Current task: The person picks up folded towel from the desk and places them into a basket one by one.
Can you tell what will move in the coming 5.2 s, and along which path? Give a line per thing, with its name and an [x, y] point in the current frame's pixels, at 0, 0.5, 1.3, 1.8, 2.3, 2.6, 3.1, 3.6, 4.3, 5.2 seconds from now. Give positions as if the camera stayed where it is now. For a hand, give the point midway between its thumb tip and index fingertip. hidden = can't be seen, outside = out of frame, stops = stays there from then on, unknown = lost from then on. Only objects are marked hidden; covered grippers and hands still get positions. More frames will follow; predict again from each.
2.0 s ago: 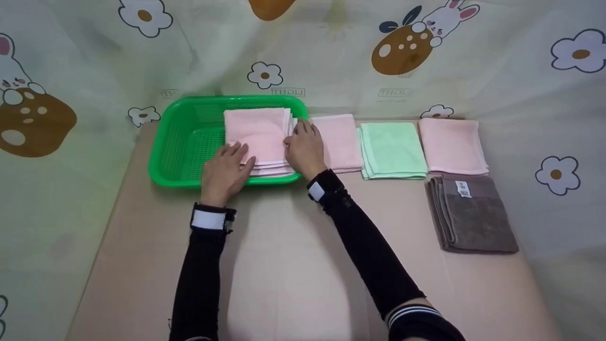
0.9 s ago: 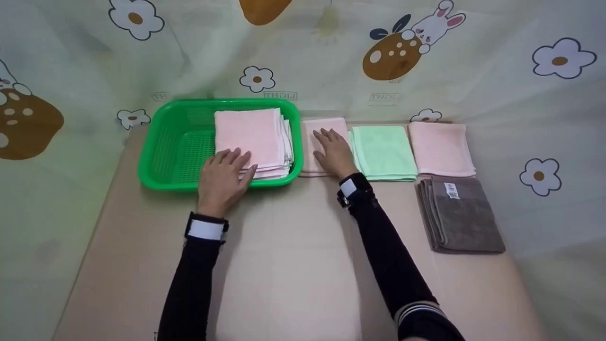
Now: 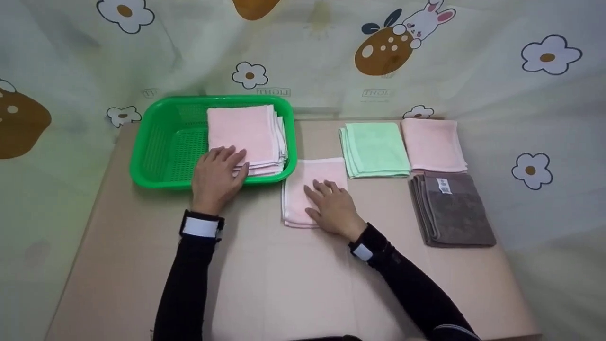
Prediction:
folded pink towel: [315, 192] [316, 215] [319, 216] [320, 218] [320, 217] [322, 218] [326, 209] [321, 192] [286, 153] [229, 126]
left hand: [242, 161] [242, 160] [283, 225] [292, 229] [298, 229] [299, 229] [302, 219] [297, 188] [265, 159] [215, 133]
right hand: [303, 200] [304, 224] [344, 207] [337, 213] [338, 214] [338, 216] [352, 210] [347, 195] [310, 155] [251, 127]

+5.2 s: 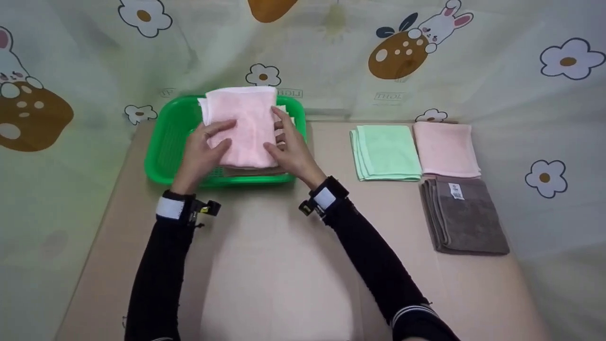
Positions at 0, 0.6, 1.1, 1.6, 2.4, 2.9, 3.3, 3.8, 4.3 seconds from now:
folded pink towel: [241, 128] [198, 137] [200, 147] stops
folded light green towel: [386, 152] [386, 152] [386, 152] [386, 152] [386, 152] [386, 152] [386, 152] [384, 152] [344, 155]
left hand: [228, 134] [184, 145] [185, 163] [189, 157] [203, 160] [191, 160] [202, 153] [208, 156] [209, 156]
right hand: [263, 129] [211, 151] [212, 164] [212, 165] [213, 162] [227, 161] [306, 135] [386, 151] [339, 160]

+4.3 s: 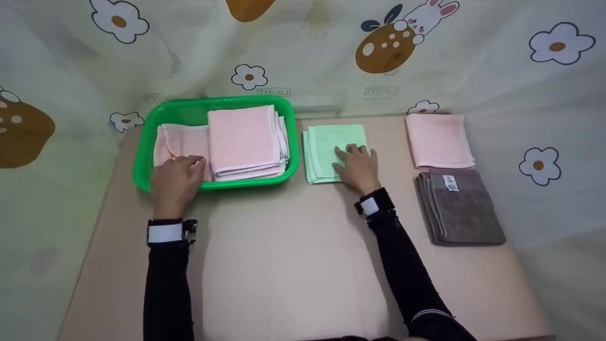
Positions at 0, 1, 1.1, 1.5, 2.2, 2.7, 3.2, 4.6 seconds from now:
folded light green towel: [336, 152] [324, 207] [324, 210] [325, 211] [325, 212] [326, 212] [324, 211] [327, 184]
left hand: [199, 162] [200, 163] [199, 163] [263, 207] [294, 222] [296, 222] [301, 216] [310, 184]
right hand: [331, 158] [328, 210] [328, 214] [335, 204] [344, 208] [344, 208] [344, 207] [346, 171]

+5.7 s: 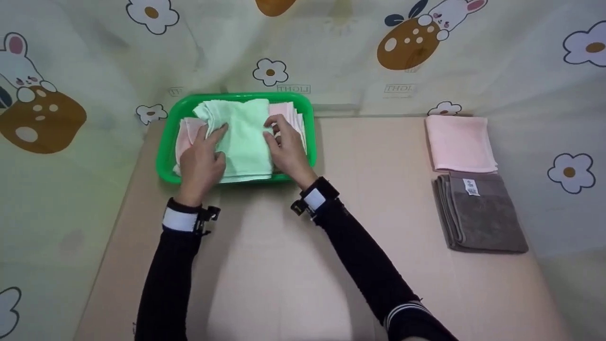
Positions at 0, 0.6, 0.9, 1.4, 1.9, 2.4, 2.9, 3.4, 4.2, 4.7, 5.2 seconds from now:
folded light green towel: [239, 138] [199, 140] stops
folded gray-brown towel with label: [480, 212] [480, 212] [480, 212] [480, 212] [480, 212] [480, 212] [480, 212] [480, 212] [480, 212] [481, 209] [405, 199]
left hand: [218, 140] [178, 141] [189, 148] [193, 148] [201, 152] [203, 153] [202, 141] [210, 147] stops
right hand: [260, 129] [206, 152] [217, 156] [222, 160] [226, 169] [216, 159] [239, 152] [307, 146] [475, 170] [490, 187] [412, 178]

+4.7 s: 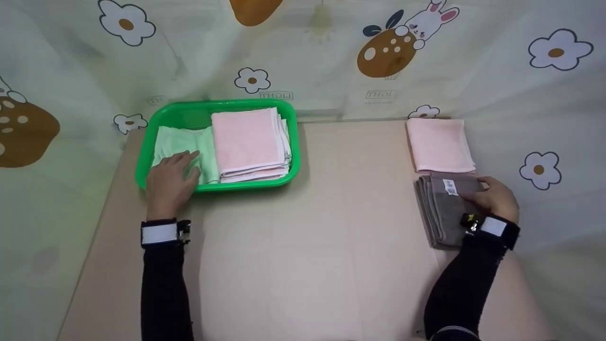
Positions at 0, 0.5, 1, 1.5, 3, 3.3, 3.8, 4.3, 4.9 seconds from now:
folded gray-brown towel with label: [457, 210] [386, 203] [347, 209] [342, 211] [341, 213] [340, 212] [340, 212] [346, 202] [310, 177]
left hand: [193, 162] [193, 162] [193, 162] [194, 157] [313, 227] [313, 219] [313, 221] [316, 208] [281, 179]
right hand: [465, 188] [394, 182] [350, 182] [346, 182] [355, 204] [355, 205] [357, 203] [365, 194] [328, 170]

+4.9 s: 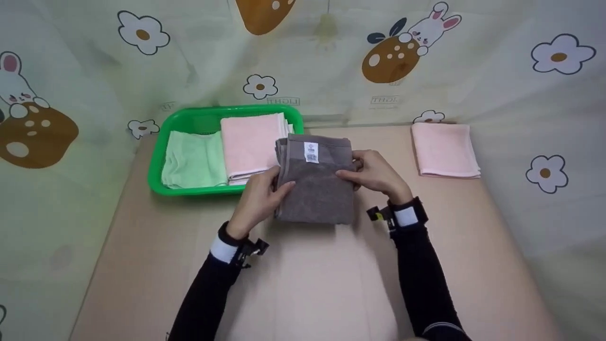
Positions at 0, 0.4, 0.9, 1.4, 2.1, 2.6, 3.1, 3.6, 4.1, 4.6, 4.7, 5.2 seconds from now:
folded gray-brown towel with label: [316, 179] [259, 154] [199, 147] [200, 153] stops
left hand: [288, 181] [225, 158] [165, 147] [174, 156] [171, 163] stops
right hand: [334, 173] [278, 150] [220, 137] [216, 149] [213, 162] [214, 165] [221, 167] [278, 148] [359, 133] [411, 136] [419, 136] [427, 149]

